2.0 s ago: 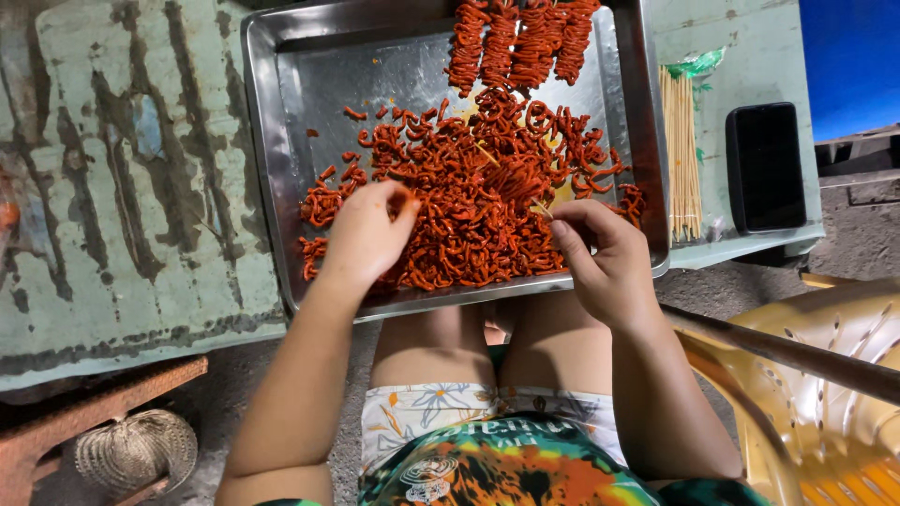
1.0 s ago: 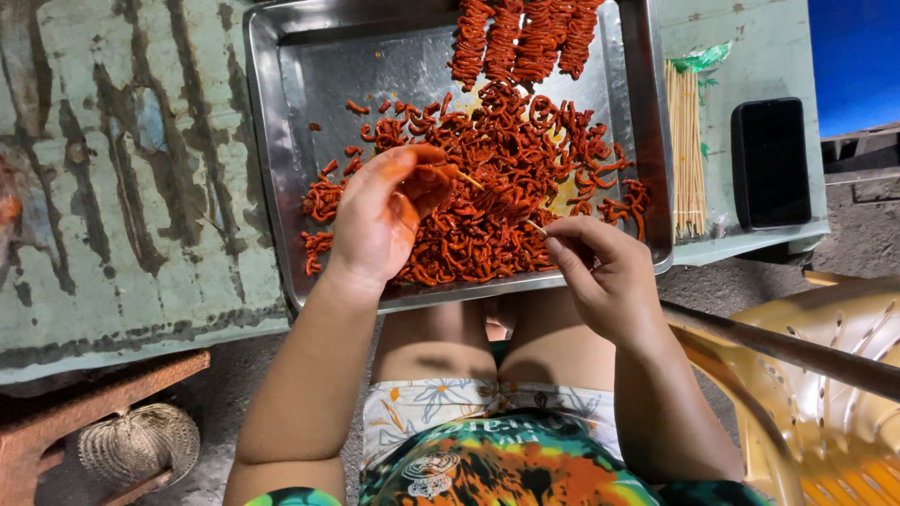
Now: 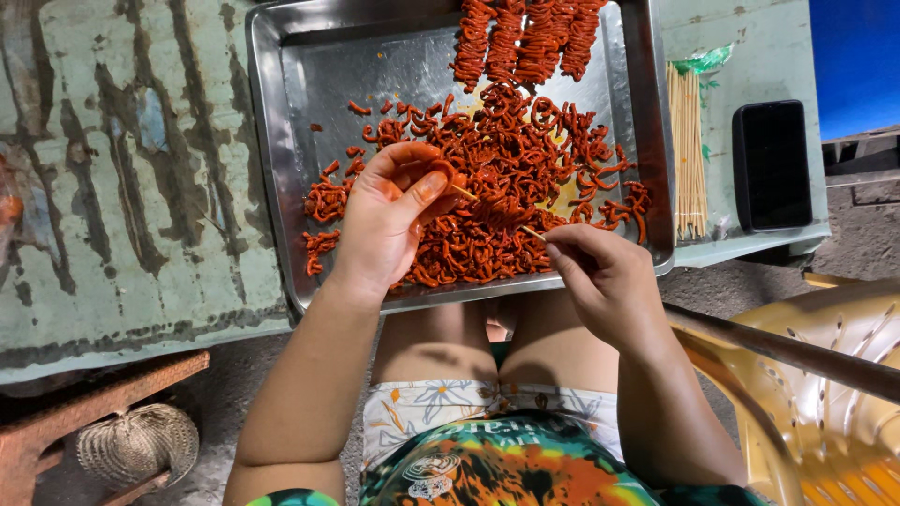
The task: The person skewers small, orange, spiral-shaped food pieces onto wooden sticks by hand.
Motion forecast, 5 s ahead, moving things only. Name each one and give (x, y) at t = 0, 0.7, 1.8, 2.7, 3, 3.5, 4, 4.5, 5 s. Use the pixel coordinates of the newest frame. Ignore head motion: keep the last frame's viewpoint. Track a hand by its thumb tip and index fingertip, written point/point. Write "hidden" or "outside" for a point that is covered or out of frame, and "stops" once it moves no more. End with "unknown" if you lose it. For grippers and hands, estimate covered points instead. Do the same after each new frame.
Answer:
wooden skewer threaded with orange food: (498, 212) (504, 209) (505, 202) (489, 215) (489, 208) (491, 214) (491, 210) (486, 192) (480, 186)
orange spiral food piece: hidden hidden hidden (433, 184) (450, 193) (452, 183) (477, 187) hidden hidden
left hand: (434, 178)/(430, 154) (436, 180)/(439, 166) (443, 192)/(446, 174) (422, 189)/(428, 168) (431, 194)/(439, 179) (433, 193)/(431, 175) (462, 202)/(467, 180) (460, 193)/(458, 170) (484, 193)/(466, 166)
right hand: (552, 250)/(552, 237) (554, 246)/(555, 236) (558, 243)/(557, 232) (542, 251)/(542, 239) (543, 249)/(543, 238) (546, 249)/(547, 239) (544, 249)/(544, 237) (528, 249)/(522, 251) (524, 251)/(518, 251)

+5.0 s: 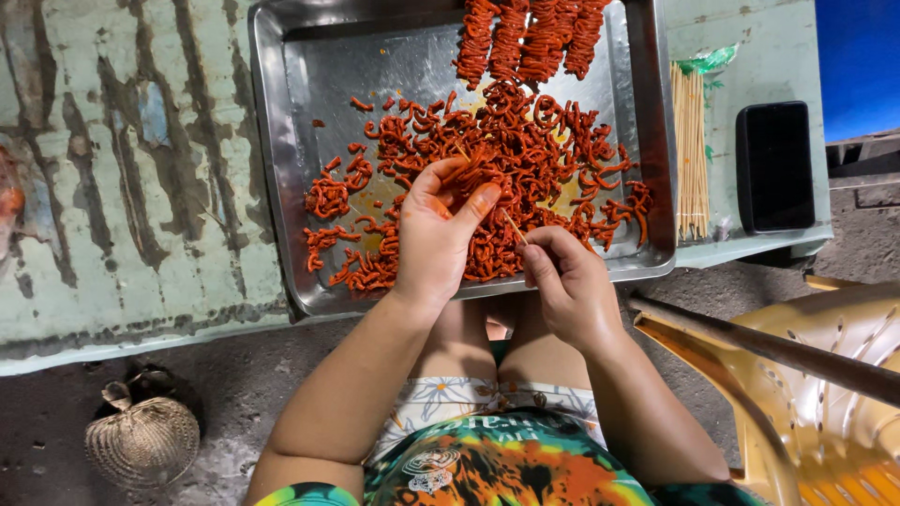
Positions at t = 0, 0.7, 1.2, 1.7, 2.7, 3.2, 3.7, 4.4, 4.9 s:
wooden skewer threaded with orange food: (484, 186) (486, 187) (487, 196) (484, 202) (622, 165) (618, 163) (592, 164) (583, 176) (525, 204)
left hand: (488, 192)/(471, 164) (490, 201)/(479, 167) (478, 190)/(479, 177) (484, 206)/(472, 183) (558, 163)/(559, 134) (474, 221)/(518, 195) (436, 187)/(442, 167) (460, 162)/(456, 155) (464, 174)/(469, 151)
right hand: (527, 251)/(521, 251) (528, 252)/(522, 252) (525, 254)/(521, 252) (522, 252)/(516, 246) (644, 218)/(643, 212) (639, 216)/(637, 211) (614, 223)/(613, 215) (603, 230)/(602, 223) (561, 243)/(559, 239)

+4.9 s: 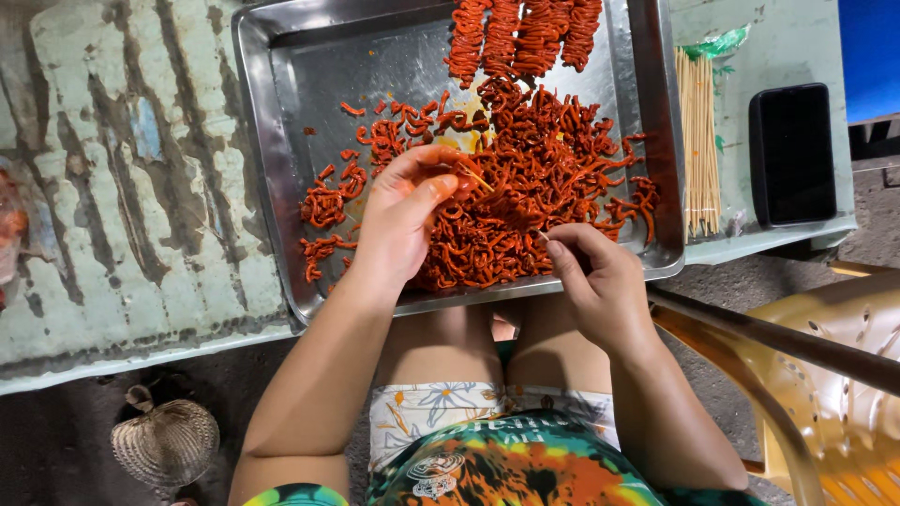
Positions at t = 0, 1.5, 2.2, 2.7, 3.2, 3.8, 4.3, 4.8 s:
wooden skewer threaded with orange food: (513, 207) (516, 208) (518, 205) (517, 190) (541, 186) (524, 201) (514, 210) (506, 221)
orange spiral food piece: (463, 171) (461, 172) (500, 184) hidden hidden hidden hidden hidden
orange spiral food piece: hidden hidden hidden hidden (466, 183) (441, 160) stops
left hand: (449, 180)/(452, 157) (449, 172)/(453, 157) (496, 200)/(503, 181) (474, 196)/(472, 156) (463, 189)/(464, 177) (423, 157)/(435, 144) (437, 165)/(430, 132) (430, 162)/(428, 129)
right hand: (551, 246)/(550, 241) (553, 246)/(554, 239) (552, 245)/(553, 239) (560, 236)/(558, 230) (580, 234)/(578, 228) (564, 241)/(565, 235) (558, 248)/(559, 239) (553, 254)/(554, 248)

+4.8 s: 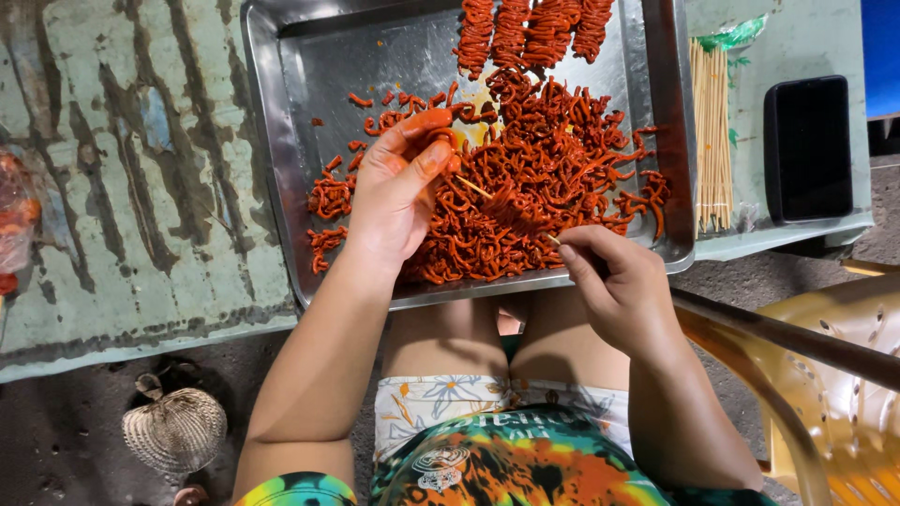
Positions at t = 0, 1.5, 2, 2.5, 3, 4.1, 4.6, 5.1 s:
wooden skewer threaded with orange food: (516, 214) (531, 200) (529, 202) (528, 198) (514, 194) (514, 203) (509, 210) (510, 211)
orange spiral food piece: (449, 152) (474, 160) (483, 161) hidden hidden hidden hidden hidden
orange spiral food piece: hidden hidden hidden hidden (364, 179) (423, 168) (443, 172) (449, 174)
left hand: (440, 153)/(439, 118) (452, 161)/(453, 147) (466, 174)/(463, 151) (474, 186)/(478, 159) (357, 196)/(356, 180) (418, 172)/(419, 158) (434, 177)/(427, 154) (428, 173)/(433, 160)

